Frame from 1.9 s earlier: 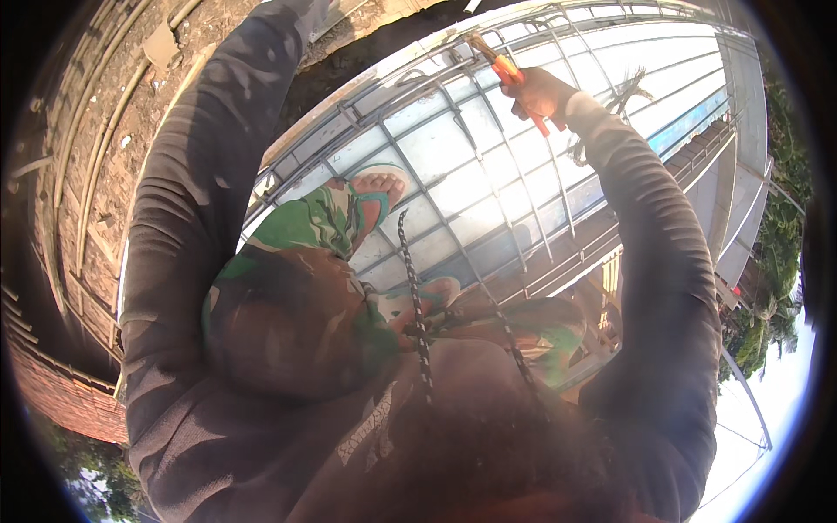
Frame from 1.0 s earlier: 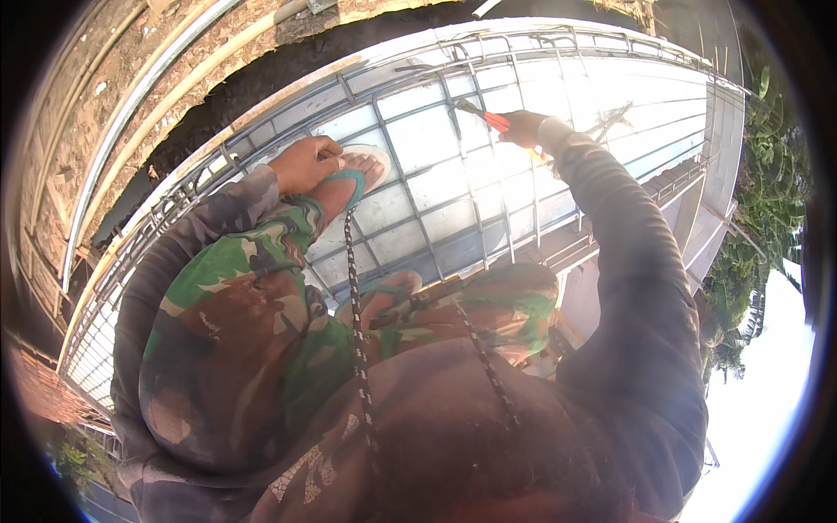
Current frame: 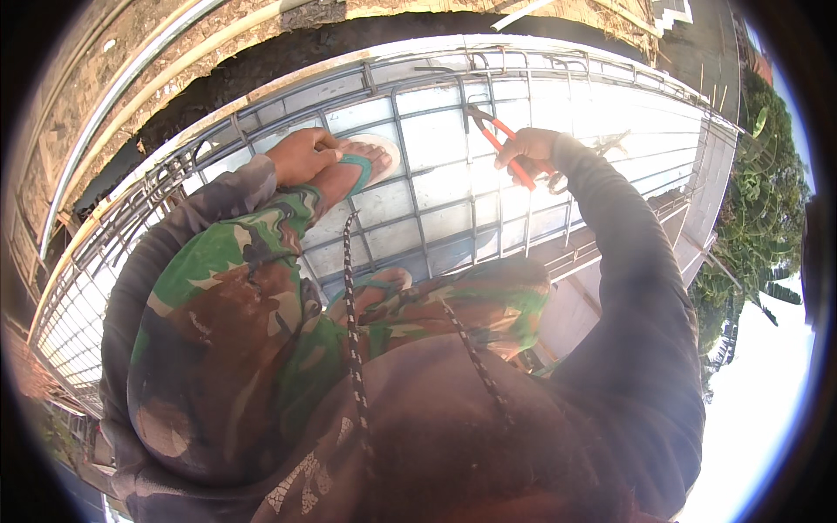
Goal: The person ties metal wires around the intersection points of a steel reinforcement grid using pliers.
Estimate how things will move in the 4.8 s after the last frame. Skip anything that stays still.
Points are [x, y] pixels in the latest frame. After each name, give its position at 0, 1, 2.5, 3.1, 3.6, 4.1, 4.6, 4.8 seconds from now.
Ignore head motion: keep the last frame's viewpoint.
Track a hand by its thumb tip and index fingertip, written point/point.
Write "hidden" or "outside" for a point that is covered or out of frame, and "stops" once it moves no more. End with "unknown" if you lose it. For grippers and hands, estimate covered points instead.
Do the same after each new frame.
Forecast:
orange-handled pliers: [500, 139] [508, 113] [499, 120] [496, 116] [444, 165] [409, 226] [410, 242] [410, 242]
left hand: [335, 155]/[334, 149] [333, 150]/[328, 148] [480, 92]/[479, 89] [484, 95]/[481, 92] [449, 106]/[451, 101] [468, 153]/[462, 151] [646, 345]/[650, 336] [633, 379]/[636, 373]
right hand: [502, 163]/[508, 160] [525, 120]/[539, 121] [530, 146]/[526, 138] [515, 133]/[524, 131] [441, 190]/[440, 195] [410, 241]/[413, 229] [623, 354]/[625, 337] [621, 388]/[627, 375]

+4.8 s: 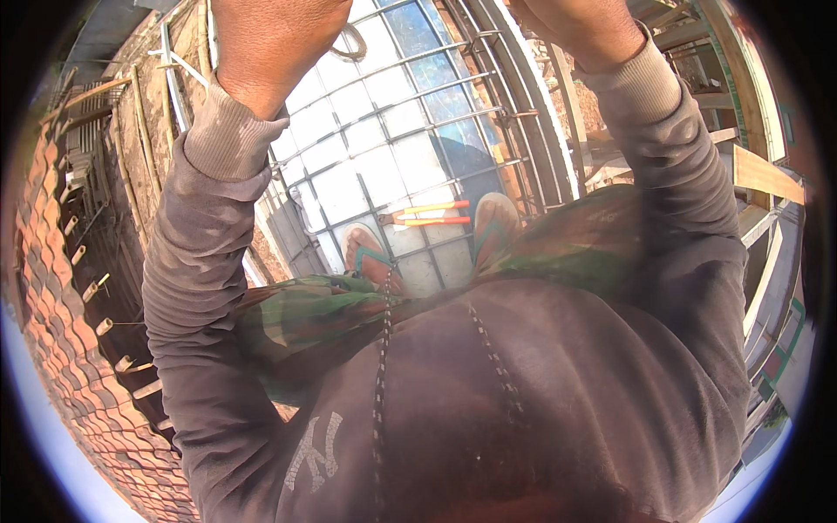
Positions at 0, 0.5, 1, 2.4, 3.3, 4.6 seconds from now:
orange-handled pliers: [425, 214] [425, 214] [425, 214] [425, 214] [438, 214] [509, 191]
left hand: outside outside outside [454, 187]/[453, 178] [429, 229]/[425, 214] [496, 179]/[493, 179]
right hand: outside outside outside [501, 141]/[503, 143] [498, 162]/[501, 159] [517, 149]/[507, 149]

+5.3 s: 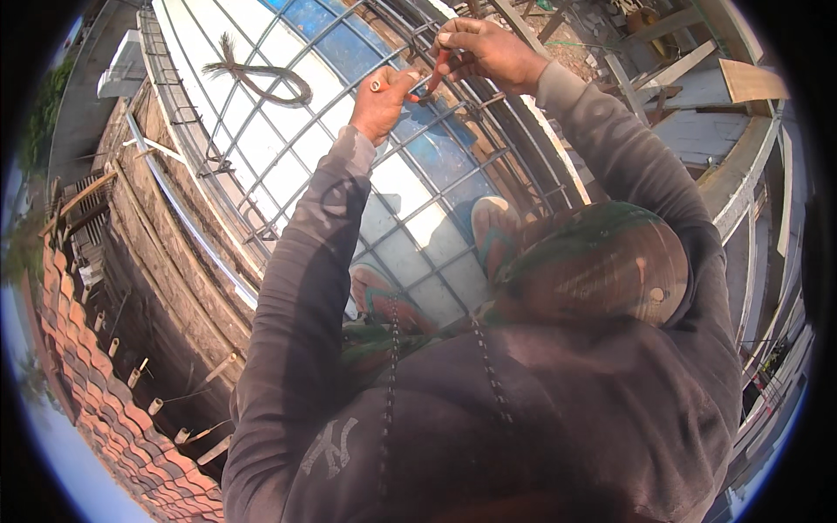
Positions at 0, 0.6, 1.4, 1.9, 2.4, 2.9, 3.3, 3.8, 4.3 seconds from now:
orange-handled pliers: [416, 86] [398, 101] [397, 114] [405, 115] [396, 120] [402, 121] [408, 111] [407, 107] [400, 108]
left hand: [418, 75]/[405, 87] [369, 72]/[403, 94] [417, 99]/[410, 118] [397, 131]/[384, 144] [388, 144]/[372, 143] [394, 140]/[378, 146] [393, 131]/[382, 143] [401, 124]/[384, 138] [405, 123]/[384, 138]
right hand: [442, 37]/[438, 49] [423, 50]/[421, 63] [454, 153]/[458, 159] [439, 179]/[438, 175] [440, 177]/[440, 171] [441, 181]/[441, 173] [465, 146]/[471, 147] [465, 131]/[465, 132] [466, 132]/[468, 132]

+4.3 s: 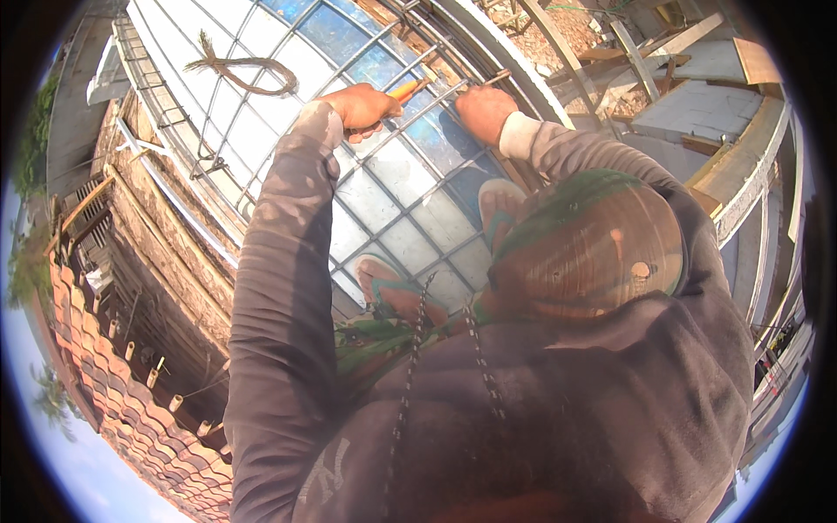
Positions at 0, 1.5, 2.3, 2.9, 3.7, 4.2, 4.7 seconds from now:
orange-handled pliers: [398, 94] [451, 27] [440, 49] [476, 54] [475, 52] [472, 56] hidden
left hand: [403, 109]/[383, 126] [453, 44]/[462, 17] [459, 65]/[472, 48] [495, 55]/[490, 60] [498, 54]/[493, 60] [486, 63]/[481, 66] [488, 43]/[480, 50]
right hand: [471, 113]/[473, 113] [480, 130]/[481, 132] [443, 20]/[445, 3] [476, 145]/[474, 149] [443, 161]/[448, 157] [444, 160]/[442, 156] [476, 130]/[484, 130]

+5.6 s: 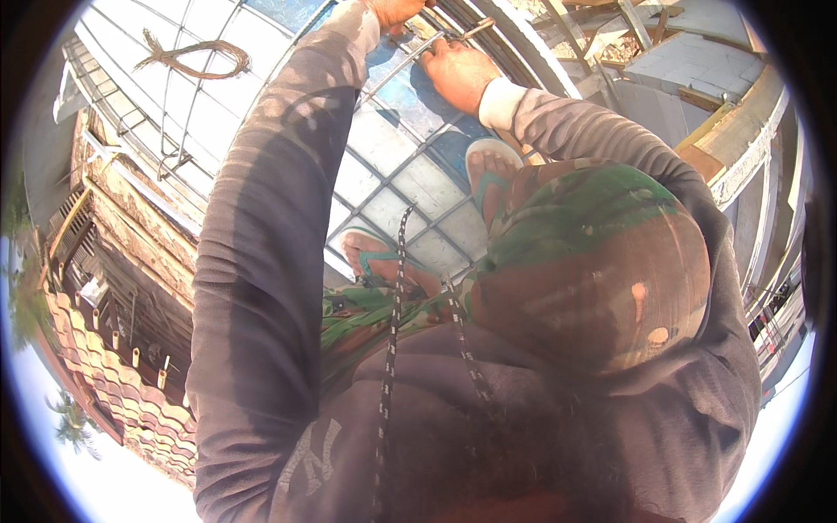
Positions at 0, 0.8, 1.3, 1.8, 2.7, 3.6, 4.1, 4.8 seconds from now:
orange-handled pliers: hidden [359, 78] [398, 94] stops
left hand: outside [340, 110]/[334, 89] [269, 270]/[263, 260] [207, 357]/[214, 341] [162, 216]/[193, 172] [166, 240]/[189, 193] [125, 334]/[139, 352] [217, 430]/[224, 412]
right hand: [440, 71]/[435, 60] [442, 107]/[437, 100] [555, 179]/[557, 178] [568, 438]/[564, 433] [459, 470]/[459, 460] [514, 454]/[512, 440] [561, 444]/[563, 428] [712, 321]/[692, 312]

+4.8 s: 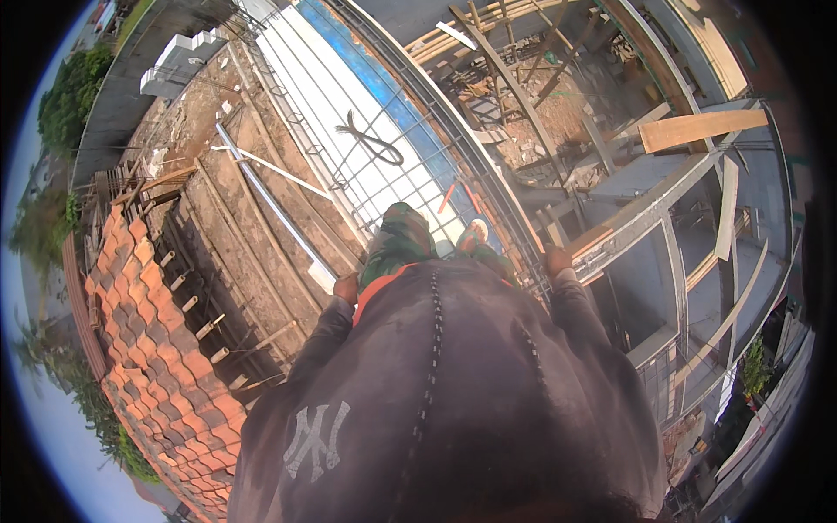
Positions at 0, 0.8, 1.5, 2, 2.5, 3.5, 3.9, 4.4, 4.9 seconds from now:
left hand: [360, 278]/[359, 279] [305, 173]/[308, 178] [425, 154]/[422, 153] [493, 201]/[496, 193] [541, 237]/[546, 236] [591, 286]/[590, 281] [607, 410]/[605, 406] [600, 376]/[598, 372] [594, 397]/[596, 393]
right hand: [546, 246]/[541, 249] [478, 255]/[476, 259] [424, 319]/[426, 318] [439, 366]/[441, 367] [387, 326]/[383, 324] [448, 354]/[444, 351] [498, 435]/[496, 432] [478, 479]/[478, 475] [487, 488]/[487, 485]

